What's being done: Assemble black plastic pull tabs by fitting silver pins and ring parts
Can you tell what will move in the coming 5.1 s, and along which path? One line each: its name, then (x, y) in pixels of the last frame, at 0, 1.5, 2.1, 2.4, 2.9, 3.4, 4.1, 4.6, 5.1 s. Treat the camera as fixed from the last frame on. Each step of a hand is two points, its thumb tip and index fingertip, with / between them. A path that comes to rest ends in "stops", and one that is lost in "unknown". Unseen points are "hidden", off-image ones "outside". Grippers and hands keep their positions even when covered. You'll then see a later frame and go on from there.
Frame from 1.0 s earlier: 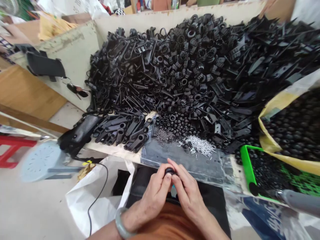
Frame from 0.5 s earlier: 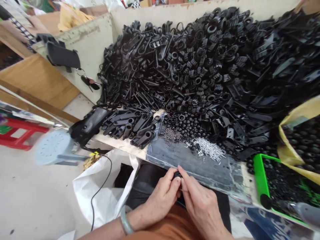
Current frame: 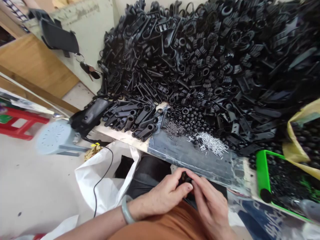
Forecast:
black plastic pull tab with ring end: (185, 178) (177, 163) (174, 165) (164, 151) (174, 146) (164, 148) (168, 150) (174, 152) (174, 155)
thin metal pick tool: hidden (202, 164) (194, 165) (212, 156) hidden hidden hidden hidden hidden
left hand: (192, 186)/(194, 180) (180, 172)/(179, 160) (183, 173)/(180, 167) (170, 153)/(168, 155) (171, 146)/(174, 146) (172, 147)/(170, 156) (178, 149)/(177, 155) (184, 154)/(178, 161) (183, 159)/(180, 163)
right hand: (196, 185)/(187, 174) (186, 160)/(180, 151) (182, 164)/(175, 155) (197, 154)/(193, 150) (208, 146)/(202, 147) (201, 145)/(197, 147) (197, 150)/(193, 151) (191, 157)/(186, 157) (191, 160)/(186, 162)

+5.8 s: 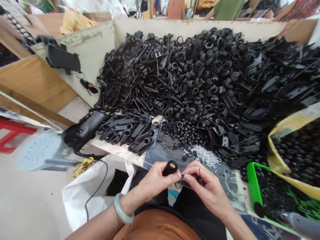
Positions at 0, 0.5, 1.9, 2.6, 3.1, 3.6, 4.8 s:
black plastic pull tab with ring end: (170, 169) (169, 167) (177, 175) (172, 171) (171, 169) (172, 168) (168, 164)
thin metal pick tool: hidden (204, 176) (192, 182) (183, 181) (178, 176) (177, 174) (192, 160)
left hand: (185, 174)/(180, 179) (185, 172)/(178, 175) (175, 191)/(177, 185) (178, 173)/(176, 177) (178, 169)/(176, 174) (177, 167)/(176, 173) (173, 164)/(174, 165)
right hand: (186, 174)/(184, 179) (186, 174)/(184, 175) (185, 177)/(182, 184) (190, 185)/(181, 168) (189, 183)/(177, 173) (191, 183)/(177, 171) (185, 163)/(183, 161)

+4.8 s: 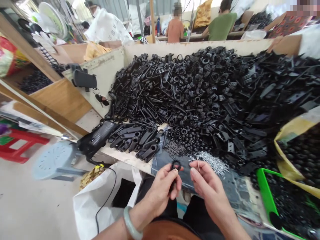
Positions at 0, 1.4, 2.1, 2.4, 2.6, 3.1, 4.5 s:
black plastic pull tab with ring end: (175, 170) (175, 160) (182, 172) (178, 165) (181, 168) (189, 172) (189, 168)
flat black plastic cover piece: hidden hidden (190, 173) (185, 166) (189, 169) (190, 175) (190, 171)
thin metal pick tool: (198, 165) (220, 119) (203, 157) hidden hidden hidden outside
left hand: (180, 169)/(181, 171) (178, 155)/(179, 152) (194, 171)/(190, 166) (190, 166)/(185, 161) (191, 167)/(188, 162) (194, 172)/(193, 164) (201, 167)/(195, 165)
right hand: (191, 167)/(190, 166) (221, 124)/(217, 126) (201, 166)/(198, 161) (190, 178)/(188, 169) (197, 177)/(193, 169) (199, 190)/(194, 181) (277, 160)/(286, 146)

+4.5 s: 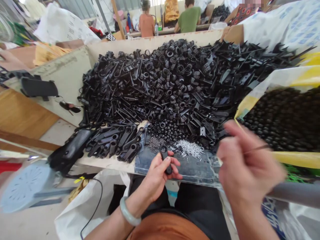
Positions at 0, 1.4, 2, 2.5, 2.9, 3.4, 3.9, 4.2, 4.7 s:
black plastic pull tab with open loop: hidden hidden (147, 135) hidden hidden hidden (142, 140) (145, 155) (153, 171)
thin metal pick tool: (257, 149) hidden (152, 130) (126, 136) (142, 113) (141, 119) hidden hidden hidden
left hand: (175, 158)/(173, 156) (113, 135)/(112, 130) (122, 140)/(121, 134) (114, 139)/(117, 131) (121, 139)/(123, 132) (121, 141)/(121, 134) (138, 135)/(145, 132) (145, 142)/(153, 145) (152, 157)/(156, 165)
right hand: (222, 138)/(226, 124) (171, 112)/(172, 113) (148, 136)/(152, 143) (124, 140)/(127, 148) (141, 119)/(144, 122) (141, 121)/(146, 121) (148, 144)/(152, 151) (259, 71)/(254, 66) (173, 156)/(171, 154)

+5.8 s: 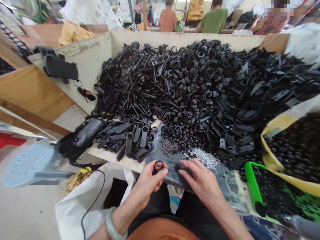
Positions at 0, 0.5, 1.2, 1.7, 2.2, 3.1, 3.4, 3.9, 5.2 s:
black plastic pull tab with open loop: (157, 169) (167, 167) (171, 161) (165, 163) (162, 166) (163, 170) (163, 170) (166, 171) (173, 189)
left hand: (171, 169)/(166, 169) (174, 167)/(174, 169) (169, 163)/(175, 162) (173, 161)/(174, 164) (172, 163)/(170, 168) (178, 167)/(168, 169) (179, 167)/(169, 170) (182, 169)/(175, 174) (181, 179)/(186, 179)
right hand: (184, 167)/(181, 163) (190, 161)/(186, 161) (198, 155)/(194, 155) (189, 157)/(188, 161) (193, 168)/(189, 168) (181, 169)/(179, 170) (182, 170)/(179, 171) (183, 172)/(180, 173) (191, 181)/(188, 178)

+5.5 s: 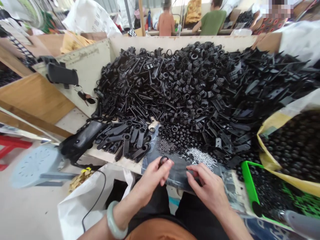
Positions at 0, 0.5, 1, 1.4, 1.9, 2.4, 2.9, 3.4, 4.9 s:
black plastic pull tab with open loop: (162, 163) (162, 144) (161, 165) (168, 170) (171, 185) (173, 185) (171, 186) (175, 190) (172, 191)
black ribbed ring part: hidden hidden (200, 122) (194, 150) (180, 173) (180, 177) (176, 182) (179, 187) (175, 185)
thin metal pick tool: hidden hidden hidden hidden (197, 180) (195, 180) (193, 181) (191, 181) (185, 180)
left hand: (172, 160)/(173, 165) (170, 144)/(170, 144) (163, 155)/(169, 158) (173, 164)/(170, 169) (175, 169)/(180, 177) (176, 175)/(181, 182) (181, 186)/(183, 192) (181, 192)/(186, 189) (181, 198)/(180, 196)
right hand: (190, 171)/(187, 169) (187, 169)/(185, 167) (203, 123)/(202, 124) (197, 151)/(198, 152) (185, 177)/(183, 165) (183, 184)/(181, 173) (183, 192)/(177, 179) (182, 186)/(173, 181) (180, 187)/(173, 176)

